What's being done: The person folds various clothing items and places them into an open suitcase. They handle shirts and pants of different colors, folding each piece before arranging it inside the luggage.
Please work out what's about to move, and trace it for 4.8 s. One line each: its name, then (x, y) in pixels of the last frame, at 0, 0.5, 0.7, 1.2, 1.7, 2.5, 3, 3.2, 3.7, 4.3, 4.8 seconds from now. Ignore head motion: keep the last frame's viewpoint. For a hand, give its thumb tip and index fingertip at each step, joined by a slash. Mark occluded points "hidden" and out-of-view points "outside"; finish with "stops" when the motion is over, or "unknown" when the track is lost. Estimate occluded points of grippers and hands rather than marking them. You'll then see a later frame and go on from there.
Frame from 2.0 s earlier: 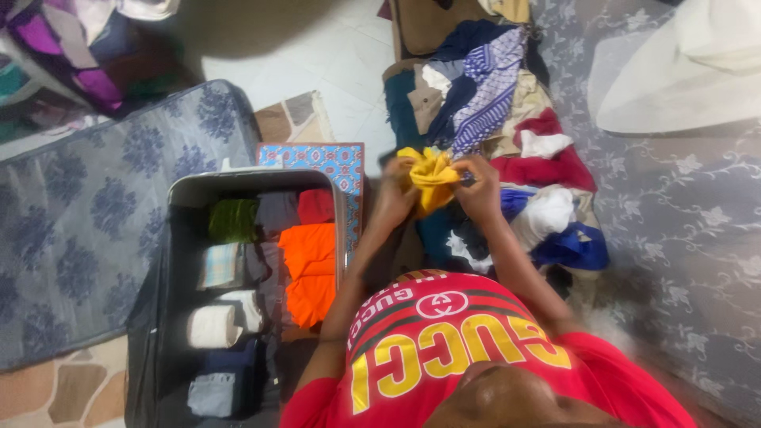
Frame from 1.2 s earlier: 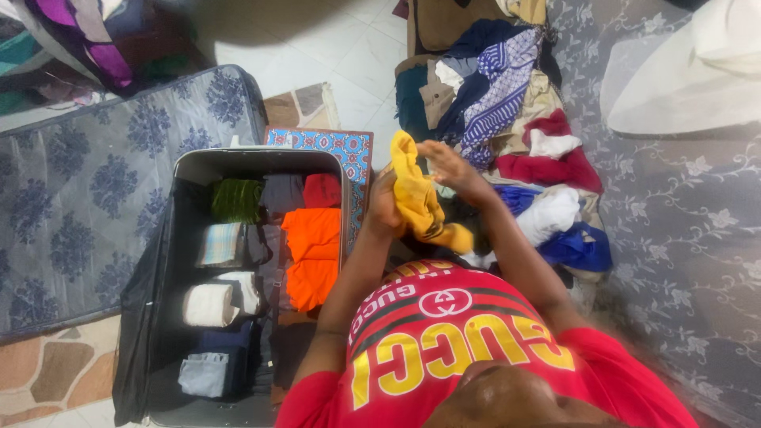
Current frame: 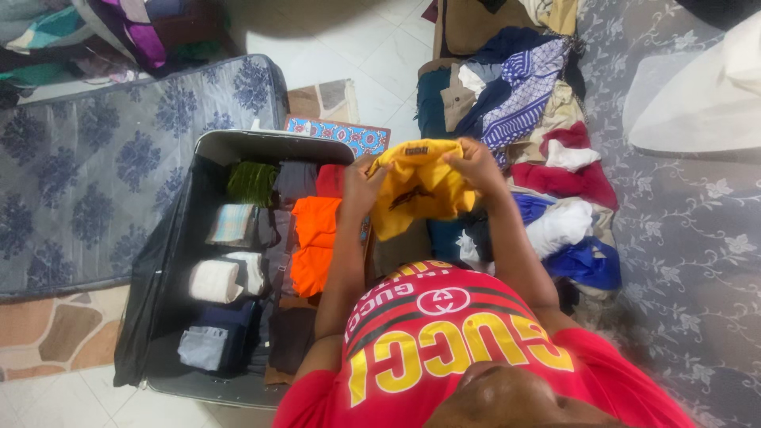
yellow shirt: (420, 184) (430, 138) (437, 132) (426, 181) (413, 181) (435, 186) (428, 177) (434, 161) (428, 156) (408, 163) (428, 162)
left hand: (389, 166)/(387, 161) (428, 169)/(423, 150) (429, 178)/(435, 147) (420, 186)/(419, 166) (404, 168)/(404, 150) (408, 166)/(428, 160) (411, 163)/(400, 144) (421, 170)/(393, 142) (421, 178)/(415, 161) (412, 170)/(410, 156) (459, 193)/(455, 158)
right hand: (445, 158)/(444, 154) (419, 156)/(431, 139) (436, 146)/(440, 132) (440, 151)/(434, 134) (440, 160)/(439, 148) (449, 167)/(440, 165) (447, 155)/(435, 152) (451, 147)/(437, 140) (432, 165)/(429, 150) (427, 173)/(438, 148) (462, 165)/(450, 153)

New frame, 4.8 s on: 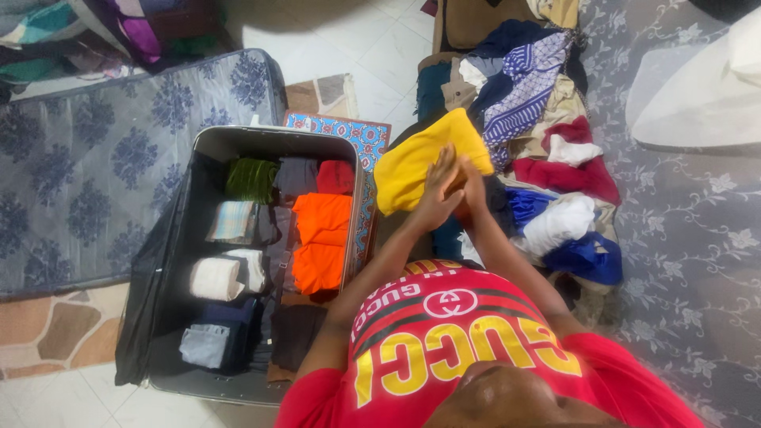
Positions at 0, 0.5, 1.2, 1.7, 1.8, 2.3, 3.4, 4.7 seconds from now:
yellow shirt: (428, 158) (444, 156) (409, 167) (337, 197) (326, 196) (299, 170) (284, 187) (285, 178)
black garment: (499, 204) (499, 204) (499, 204) (499, 204) (499, 204) (499, 204) (499, 204) (485, 198)
left hand: (460, 189)/(456, 154) (426, 175)/(412, 160) (379, 190)/(377, 178) (301, 203)/(306, 192) (289, 198)/(292, 187) (261, 160)/(268, 153) (275, 181)/(276, 174) (386, 203)/(391, 200)
right hand: (463, 161)/(451, 148) (473, 159)/(454, 145) (409, 184)/(408, 169) (387, 202)/(387, 193) (389, 206)/(387, 198) (421, 236)/(419, 235) (420, 224)/(412, 224) (487, 180)/(500, 162)

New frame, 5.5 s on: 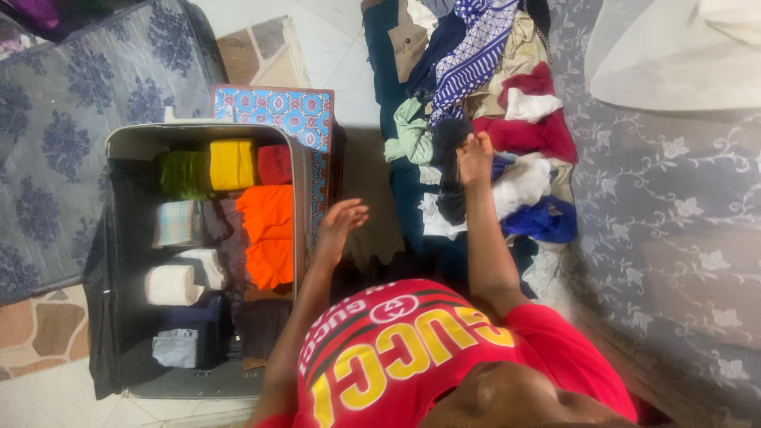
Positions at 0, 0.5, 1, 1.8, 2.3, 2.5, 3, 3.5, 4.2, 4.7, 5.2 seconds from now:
black garment: (451, 160) (427, 230) (371, 177) (402, 222) (364, 178) (387, 188) (391, 174) (377, 204) (371, 194) (407, 180) (399, 186)
left hand: (349, 209)/(357, 202) (354, 172)/(377, 161) (358, 188)/(366, 179) (362, 199)/(365, 188) (256, 166)/(245, 159) (210, 182)/(207, 173) (210, 179)/(229, 158) (270, 190)/(290, 185) (244, 181)/(263, 170) (198, 160)/(212, 166) (236, 172)/(208, 142)
right hand: (472, 129)/(476, 123) (539, 261)/(542, 252) (407, 202)/(410, 189) (407, 228)/(413, 207) (521, 173)/(515, 180) (596, 154)/(594, 160) (586, 118)/(564, 115) (448, 189)/(432, 187) (490, 179)/(498, 169) (616, 157)/(608, 164) (566, 182)/(600, 153)

